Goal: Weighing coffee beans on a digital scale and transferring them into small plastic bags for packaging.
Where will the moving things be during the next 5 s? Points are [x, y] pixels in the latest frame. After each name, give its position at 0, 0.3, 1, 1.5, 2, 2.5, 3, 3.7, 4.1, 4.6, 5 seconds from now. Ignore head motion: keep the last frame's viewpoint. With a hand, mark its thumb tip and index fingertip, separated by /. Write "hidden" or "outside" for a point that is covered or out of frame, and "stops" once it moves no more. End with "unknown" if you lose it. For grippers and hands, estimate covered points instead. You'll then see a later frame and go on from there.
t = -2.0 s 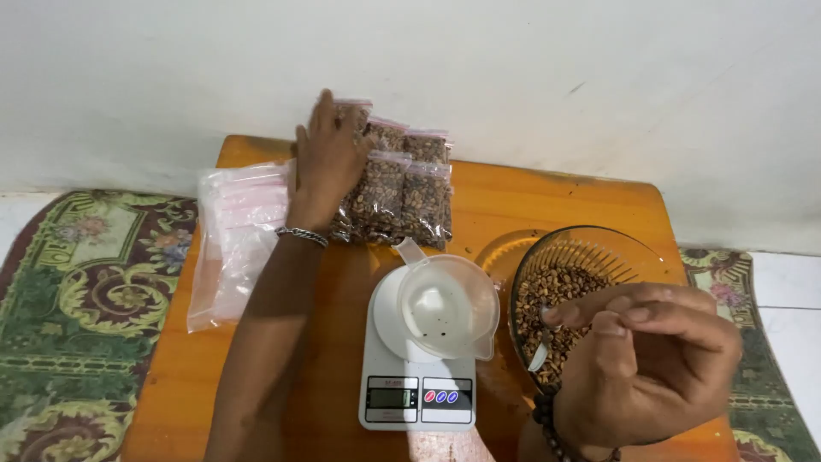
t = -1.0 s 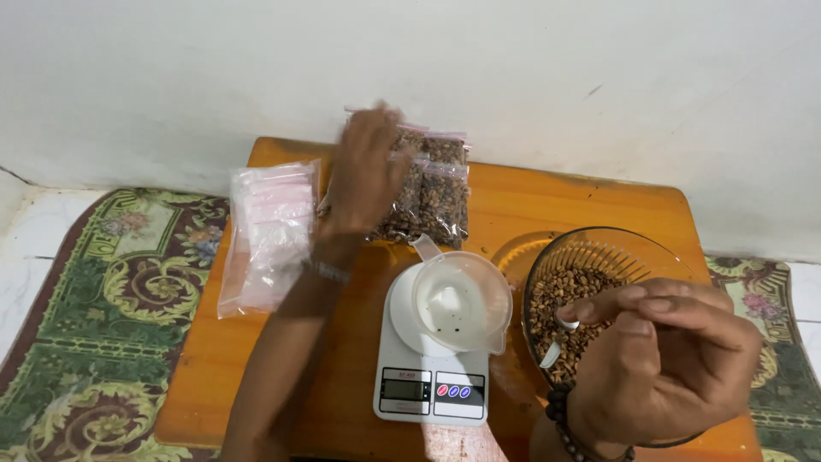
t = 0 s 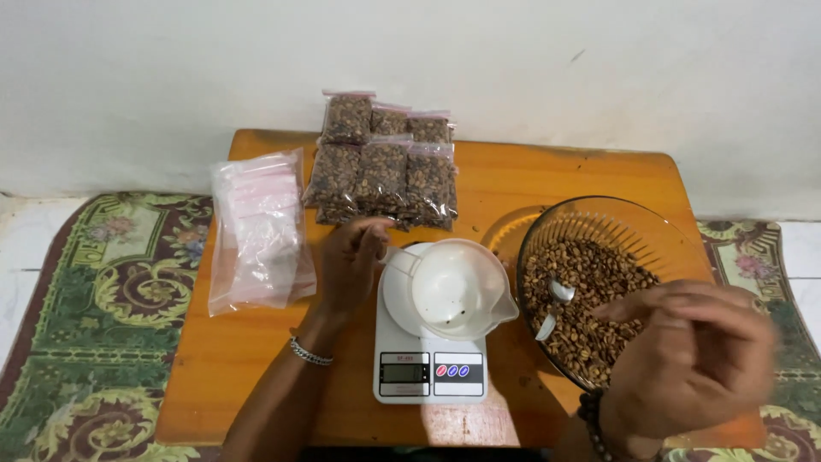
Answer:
metal spoon: [553, 312] [553, 312] [599, 318] [601, 333] [594, 330] [598, 323] [519, 324] [594, 345] [577, 335] [550, 320] [549, 310]
left hand: [378, 227]/[391, 231] [383, 230]/[396, 228] [391, 232]/[401, 228] [397, 239]/[410, 243] [397, 241]/[409, 247] [400, 253]/[415, 257] [402, 253]/[413, 260] [400, 249]/[409, 259] [400, 250]/[410, 259] [399, 250]/[409, 259] [400, 248]/[411, 251]
right hand: [676, 298]/[670, 305] [587, 325]/[584, 312] [616, 329]/[618, 322] [647, 347]/[627, 334] [618, 345]/[606, 332] [647, 382]/[651, 352] [560, 376]/[546, 355] [614, 376]/[612, 361] [614, 376]/[615, 360] [596, 374]/[602, 358] [598, 366]/[608, 349]

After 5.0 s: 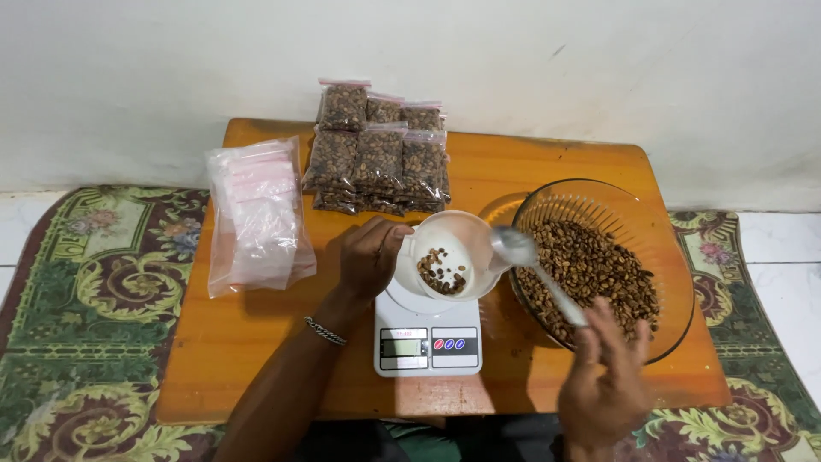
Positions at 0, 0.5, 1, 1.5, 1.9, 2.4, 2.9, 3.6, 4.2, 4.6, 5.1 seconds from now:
metal spoon: [541, 275] [570, 301] [587, 290] [526, 283] [506, 279] [577, 289] [562, 295] [577, 286] [511, 294] [579, 288] [564, 327]
right hand: [585, 327]/[594, 313] [589, 325]/[590, 315] [627, 332]/[630, 320] [568, 327]/[572, 313] [545, 332]/[546, 315] [605, 316]/[609, 302] [567, 312]/[572, 300] [595, 311]/[595, 297] [537, 329]/[529, 315] [596, 320]/[582, 313] [570, 327]/[555, 334]

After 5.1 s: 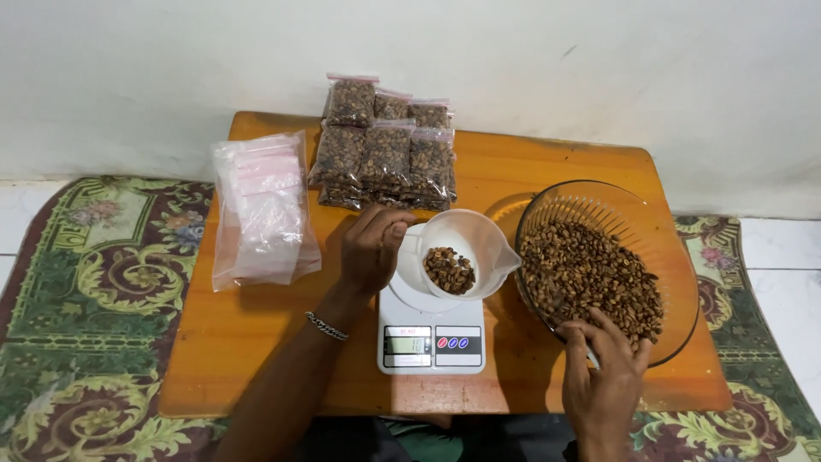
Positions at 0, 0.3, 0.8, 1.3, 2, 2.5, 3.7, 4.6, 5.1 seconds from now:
metal spoon: [568, 327] [576, 309] [570, 295] [521, 297] [553, 305] [579, 293] [591, 297] [549, 294] [616, 302]
right hand: [575, 328]/[559, 334] [595, 329]/[578, 327] [602, 335]/[585, 326] [537, 334]/[537, 322] [567, 319]/[552, 319] [601, 333]/[582, 320] [608, 316]/[595, 312] [580, 339]/[569, 327] [619, 315]/[612, 309]

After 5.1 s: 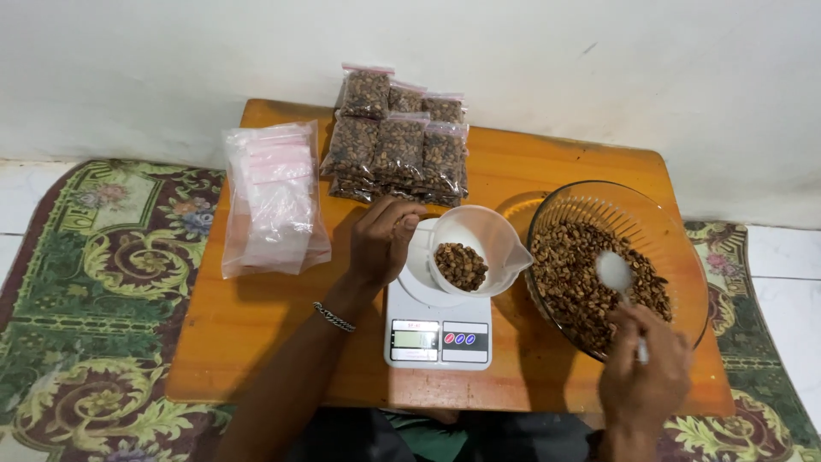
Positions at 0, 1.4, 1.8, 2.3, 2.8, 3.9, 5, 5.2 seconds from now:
metal spoon: [625, 303] [552, 291] [579, 285] [568, 306] [588, 294] [572, 297] [606, 301] [576, 314]
right hand: [627, 316]/[620, 309] [584, 329]/[563, 325] [596, 320]/[577, 313] [583, 317]/[564, 320] [616, 329]/[593, 318] [588, 311]/[569, 308] [608, 307]/[601, 300] [578, 319]/[565, 316]

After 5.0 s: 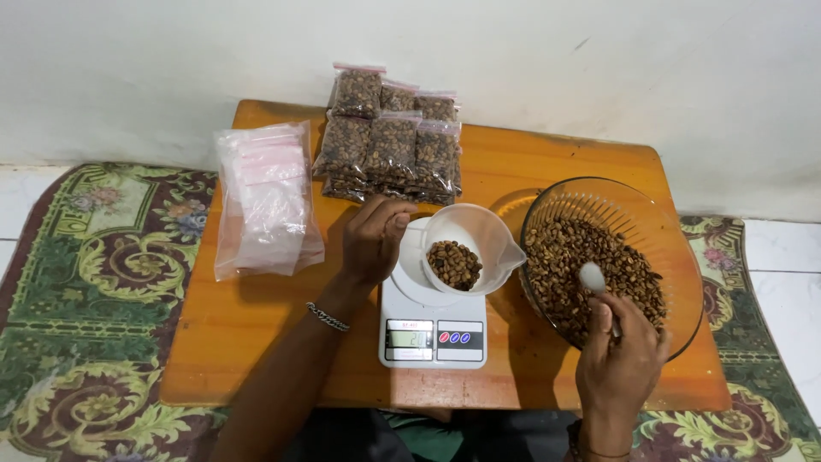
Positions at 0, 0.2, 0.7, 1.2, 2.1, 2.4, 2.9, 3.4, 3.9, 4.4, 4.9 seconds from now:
metal spoon: [600, 299] [570, 312] [576, 298] [558, 287] [561, 301] [566, 296] [551, 284] [569, 280] [555, 301] [582, 287] [523, 287]
right hand: [602, 305]/[595, 299] [572, 318]/[560, 315] [601, 329]/[593, 308] [588, 335]/[561, 318] [565, 310]/[548, 307] [586, 316]/[567, 308] [570, 331]/[555, 315] [573, 318]/[563, 304] [560, 316]/[543, 307] [600, 327]/[589, 302] [533, 338]/[520, 317]

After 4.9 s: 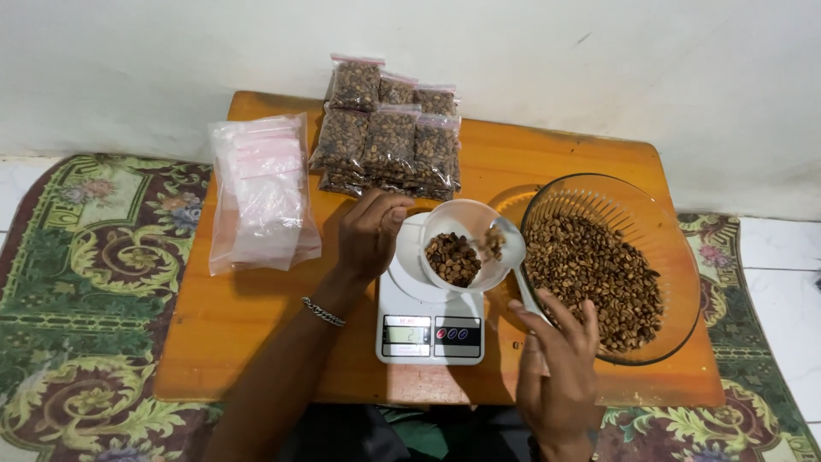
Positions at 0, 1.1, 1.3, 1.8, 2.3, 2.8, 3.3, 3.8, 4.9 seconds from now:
metal spoon: [522, 284] [581, 289] [570, 282] [591, 275] [556, 296] [566, 282] [591, 274] [558, 293] [580, 275]
right hand: [531, 335]/[519, 314] [600, 326]/[588, 305] [595, 335]/[580, 310] [601, 315]/[591, 297] [574, 318]/[557, 308] [600, 335]/[582, 313] [595, 311]/[593, 292] [579, 318]/[563, 304] [586, 314]/[573, 296]

